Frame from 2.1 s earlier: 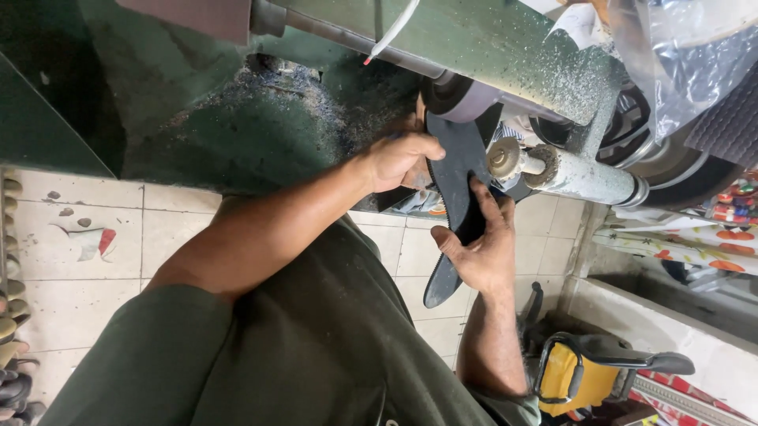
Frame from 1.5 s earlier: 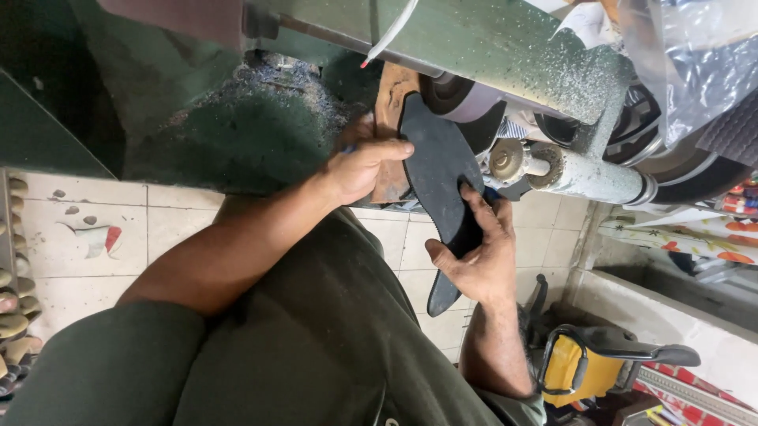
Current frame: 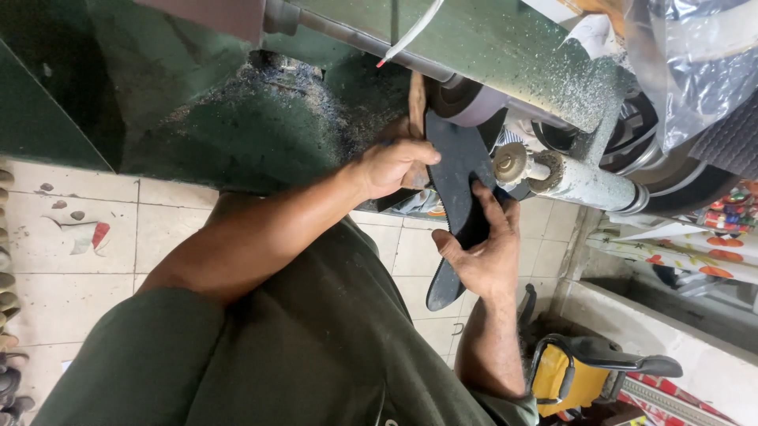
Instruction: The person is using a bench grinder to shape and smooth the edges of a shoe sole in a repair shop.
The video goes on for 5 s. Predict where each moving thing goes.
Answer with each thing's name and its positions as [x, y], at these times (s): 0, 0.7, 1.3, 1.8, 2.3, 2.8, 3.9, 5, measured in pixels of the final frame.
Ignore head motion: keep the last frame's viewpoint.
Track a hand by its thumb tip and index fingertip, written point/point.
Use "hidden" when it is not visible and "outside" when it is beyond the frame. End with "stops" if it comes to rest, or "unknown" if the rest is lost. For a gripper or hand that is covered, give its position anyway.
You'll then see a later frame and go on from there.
black rubber shoe sole: [461, 192] [458, 197] [450, 194] [461, 194] [455, 195] [463, 194] [462, 196] [441, 204]
tan sole-shaped backing piece: [416, 123] [415, 132] [397, 130] [406, 131] [403, 130] [418, 127] [416, 127] [387, 135]
left hand: [432, 163]/[432, 148] [433, 174]/[417, 164] [417, 169]/[408, 167] [425, 166]/[413, 168] [426, 170]/[405, 169] [444, 158]/[426, 153] [439, 160]/[425, 152] [401, 174]/[395, 159]
right hand: [434, 236]/[476, 191] [433, 245]/[472, 198] [429, 249]/[464, 202] [440, 248]/[476, 202] [435, 247]/[471, 199] [437, 237]/[476, 195] [438, 240]/[477, 196] [423, 258]/[455, 212]

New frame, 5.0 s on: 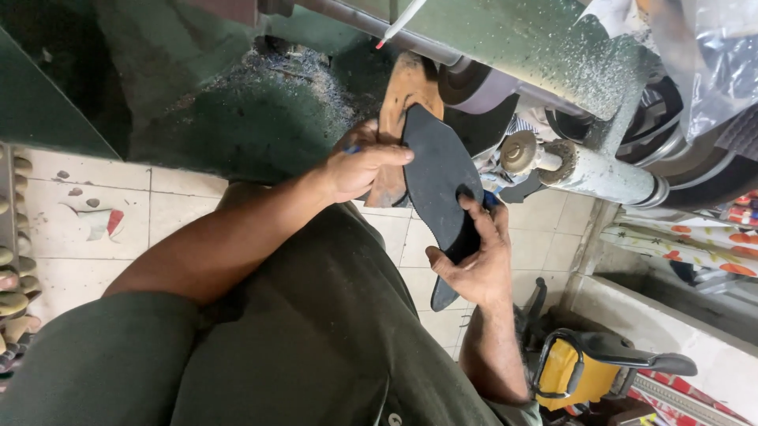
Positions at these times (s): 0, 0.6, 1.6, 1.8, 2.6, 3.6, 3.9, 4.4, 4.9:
black rubber shoe sole: [448, 194] [471, 187] [459, 183] [449, 180] [463, 186] [467, 177] [458, 181] [452, 181] [467, 183]
tan sole-shaped backing piece: [393, 123] [412, 116] [412, 112] [403, 110] [423, 112] [413, 115] [402, 115] [398, 115] [414, 114]
left hand: [407, 163]/[401, 148] [441, 140]/[432, 135] [419, 128]/[438, 115] [407, 142]/[416, 130] [427, 141]/[428, 131] [417, 156]/[424, 138] [402, 159]/[412, 139] [405, 158]/[421, 130] [421, 153]/[430, 133]
right hand: [429, 250]/[462, 203] [448, 243]/[487, 197] [425, 229]/[474, 184] [413, 234]/[463, 186] [429, 225]/[480, 181] [446, 235]/[486, 184] [431, 237]/[473, 187] [429, 240]/[471, 193] [440, 233]/[482, 188]

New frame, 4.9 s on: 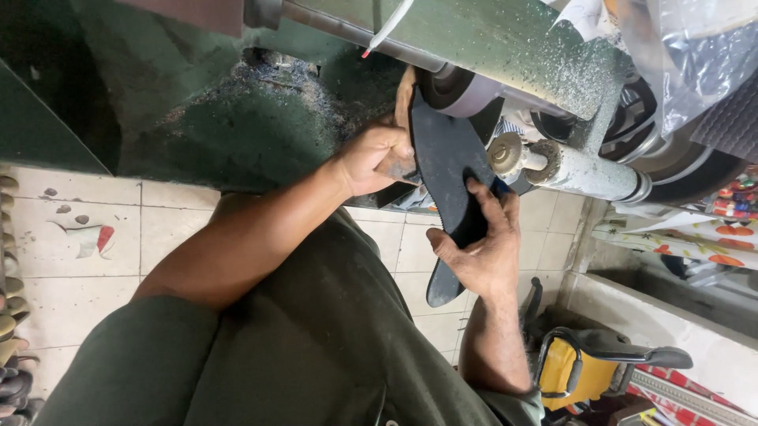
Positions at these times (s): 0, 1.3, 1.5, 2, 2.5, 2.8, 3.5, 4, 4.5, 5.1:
black rubber shoe sole: [456, 183] [459, 185] [461, 188] [462, 196] [463, 190] [461, 187] [454, 193] [461, 194] [452, 191] [390, 195]
tan sole-shaped backing piece: [403, 118] [400, 122] [405, 123] [413, 126] [419, 117] [417, 115] [395, 127] [411, 124] [403, 125] [252, 120]
left hand: [410, 156]/[418, 137] [404, 169]/[403, 153] [410, 168]/[409, 152] [417, 176]/[421, 157] [422, 155]/[427, 140] [420, 156]/[424, 139] [393, 173]/[389, 159] [414, 166]/[414, 147] [411, 169]/[408, 150] [257, 150]/[246, 141]
right hand: [431, 234]/[470, 188] [445, 239]/[478, 190] [444, 241]/[478, 194] [440, 246]/[480, 199] [434, 230]/[476, 187] [433, 227]/[474, 185] [437, 246]/[472, 199] [437, 242]/[477, 198] [428, 245]/[469, 200] [386, 254]/[416, 211]

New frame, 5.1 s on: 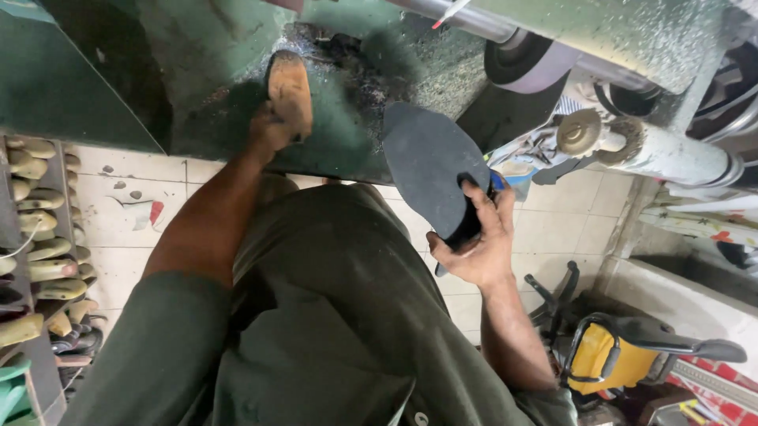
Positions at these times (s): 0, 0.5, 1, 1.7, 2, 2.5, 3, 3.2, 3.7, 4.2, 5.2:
black rubber shoe sole: [437, 173] [413, 200] [392, 234] [440, 264] [424, 248] [370, 212] [373, 218] [385, 212] [421, 176] [505, 157] [519, 154]
tan sole-shaped backing piece: [290, 95] [281, 100] [281, 100] [281, 100] [281, 100] [281, 100] [279, 91] [286, 89] [378, 96] [430, 80] [451, 77]
left hand: [295, 127]/[284, 117] [375, 149]/[376, 133] [360, 170]/[367, 175] [414, 235]/[420, 195] [405, 261]/[408, 222] [334, 163]/[344, 154] [282, 123]/[249, 106] [293, 130]/[249, 94] [384, 110]/[380, 136] [465, 116]/[453, 114] [490, 128]/[485, 124]
right hand: [431, 234]/[465, 189] [403, 252]/[440, 214] [380, 274]/[416, 246] [422, 289]/[457, 267] [411, 276]/[437, 252] [372, 259]/[394, 225] [365, 269]/[389, 226] [376, 266]/[402, 223] [408, 233]/[444, 187] [492, 212]/[524, 157] [497, 215]/[535, 162]

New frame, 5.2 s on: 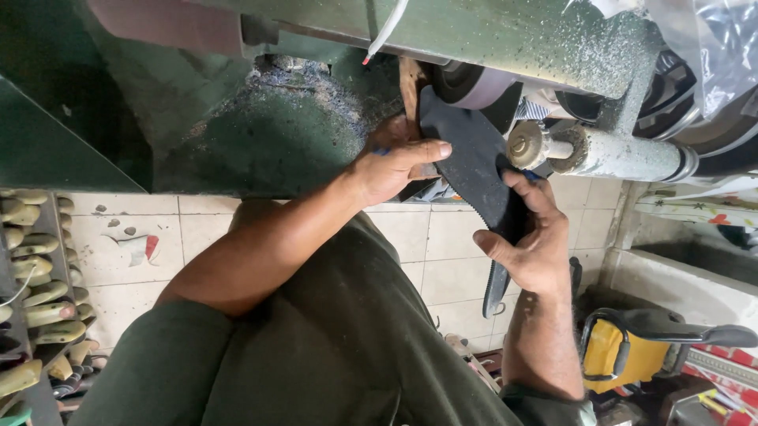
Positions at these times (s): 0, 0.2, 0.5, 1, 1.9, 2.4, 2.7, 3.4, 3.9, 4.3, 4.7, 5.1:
tan sole-shaped backing piece: [411, 109] [417, 106] [403, 108] [410, 108] [429, 109] [420, 108] [431, 106] [420, 111] [436, 115] [405, 114] [409, 112] [425, 117]
left hand: [452, 154]/[446, 151] [459, 152]/[456, 147] [447, 155]/[447, 147] [452, 150]/[456, 141] [460, 146]/[466, 137] [454, 144]/[459, 132] [464, 140]/[470, 130] [453, 153]/[453, 138] [467, 152]/[467, 136] [435, 154]/[436, 144] [439, 149]/[442, 139] [450, 158]/[452, 142]
right hand: [471, 234]/[503, 180] [472, 232]/[506, 178] [459, 237]/[493, 183] [456, 232]/[494, 180] [465, 229]/[503, 178] [453, 226]/[491, 176] [459, 222]/[497, 173] [461, 229]/[496, 177] [468, 228]/[502, 179] [461, 234]/[492, 183] [469, 233]/[501, 179] [470, 239]/[505, 184]

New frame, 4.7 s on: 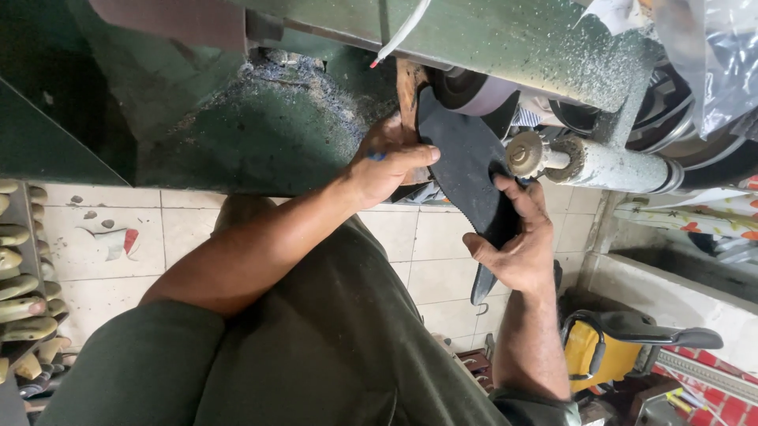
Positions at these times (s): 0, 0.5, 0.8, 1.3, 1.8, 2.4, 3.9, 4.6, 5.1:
black rubber shoe sole: [475, 180] [480, 189] [475, 189] [473, 185] [478, 188] [479, 192] [476, 192] [405, 204] [379, 229]
tan sole-shaped backing piece: [409, 114] [422, 118] [419, 116] [418, 115] [427, 115] [426, 121] [429, 124] [278, 139] [217, 151]
left hand: [438, 152]/[441, 142] [448, 162]/[450, 145] [441, 164]/[446, 150] [448, 159]/[448, 149] [455, 155]/[456, 142] [452, 165]/[453, 146] [457, 162]/[460, 140] [274, 129]/[271, 127] [340, 203]/[338, 170]
right hand: [464, 237]/[498, 184] [465, 242]/[502, 189] [460, 248]/[497, 195] [459, 248]/[497, 192] [460, 246]/[500, 194] [461, 253]/[500, 201] [455, 246]/[494, 197] [397, 254]/[428, 215] [362, 275]/[405, 244]

